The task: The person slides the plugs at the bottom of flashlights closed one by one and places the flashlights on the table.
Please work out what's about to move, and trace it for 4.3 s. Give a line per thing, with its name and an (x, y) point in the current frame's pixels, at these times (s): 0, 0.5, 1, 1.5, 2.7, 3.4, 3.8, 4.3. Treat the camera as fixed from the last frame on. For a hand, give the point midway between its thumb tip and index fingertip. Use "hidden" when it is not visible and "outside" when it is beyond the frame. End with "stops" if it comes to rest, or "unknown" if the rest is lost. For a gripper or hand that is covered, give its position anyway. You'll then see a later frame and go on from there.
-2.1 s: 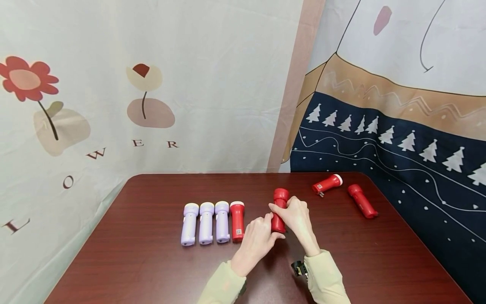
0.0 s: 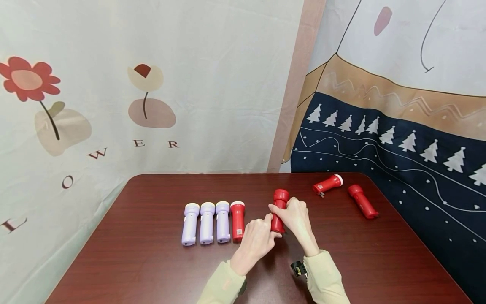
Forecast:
dark red flashlight: (279, 212) (279, 212) (280, 212) (280, 213) (279, 214) (279, 215) (280, 216) (269, 218)
left hand: (269, 228) (268, 228) (267, 228) (267, 228) (267, 231) (264, 228) (238, 218) (234, 222)
right hand: (272, 208) (272, 209) (271, 209) (272, 209) (271, 210) (271, 211) (272, 212) (260, 215)

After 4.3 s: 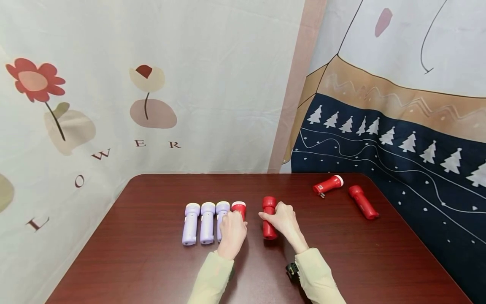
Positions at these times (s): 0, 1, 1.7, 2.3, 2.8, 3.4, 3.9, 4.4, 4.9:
dark red flashlight: (270, 218) (257, 221) stops
dark red flashlight: (364, 202) (364, 202) (364, 202) (364, 202) (364, 202) (365, 202) (364, 201) (361, 200) (352, 196)
right hand: (260, 215) (246, 216) (248, 215) (290, 197) (350, 192) (356, 205) (355, 207) (353, 205) (342, 199)

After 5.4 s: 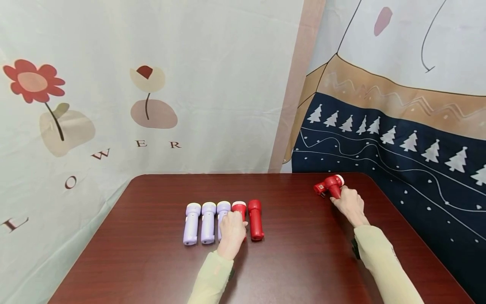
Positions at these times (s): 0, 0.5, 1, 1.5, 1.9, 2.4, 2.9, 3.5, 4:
dark red flashlight: (338, 193) (324, 195) (314, 196) (309, 198) (302, 199) (293, 201) (287, 201) (282, 201) (282, 202)
left hand: (236, 223) (235, 223) (235, 223) (235, 222) (239, 218) (251, 215) (265, 218) (271, 218) (270, 219)
right hand: (332, 197) (318, 197) (307, 196) (302, 199) (296, 201) (287, 203) (279, 204) (274, 203) (273, 202)

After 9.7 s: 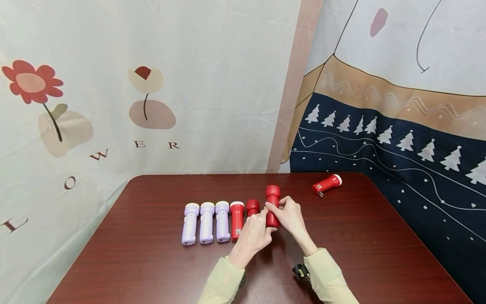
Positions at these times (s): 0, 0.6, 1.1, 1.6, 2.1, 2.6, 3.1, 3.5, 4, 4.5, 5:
dark red flashlight: (273, 207) (272, 208) (273, 209) (273, 210) (274, 215) (270, 220) stops
left hand: (265, 220) (264, 221) (265, 220) (265, 223) (251, 219) (249, 225) stops
right hand: (267, 206) (267, 206) (267, 207) (267, 209) (268, 214) (263, 217) (260, 216) (262, 215) (297, 187) (320, 181) (316, 181)

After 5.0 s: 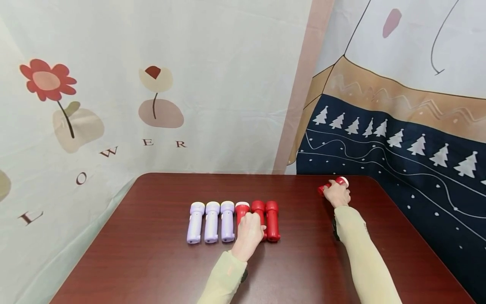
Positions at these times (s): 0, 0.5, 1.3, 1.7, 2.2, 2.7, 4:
red flashlight with white rim: (333, 187) (339, 189) (339, 194) (331, 192) (323, 188) (313, 192) (286, 204)
left hand: (254, 228) (253, 228) (253, 227) (253, 226) (254, 223) (263, 216) (278, 221)
right hand: (323, 183) (326, 189) (331, 197) (325, 194) (318, 190) (308, 192) (280, 204)

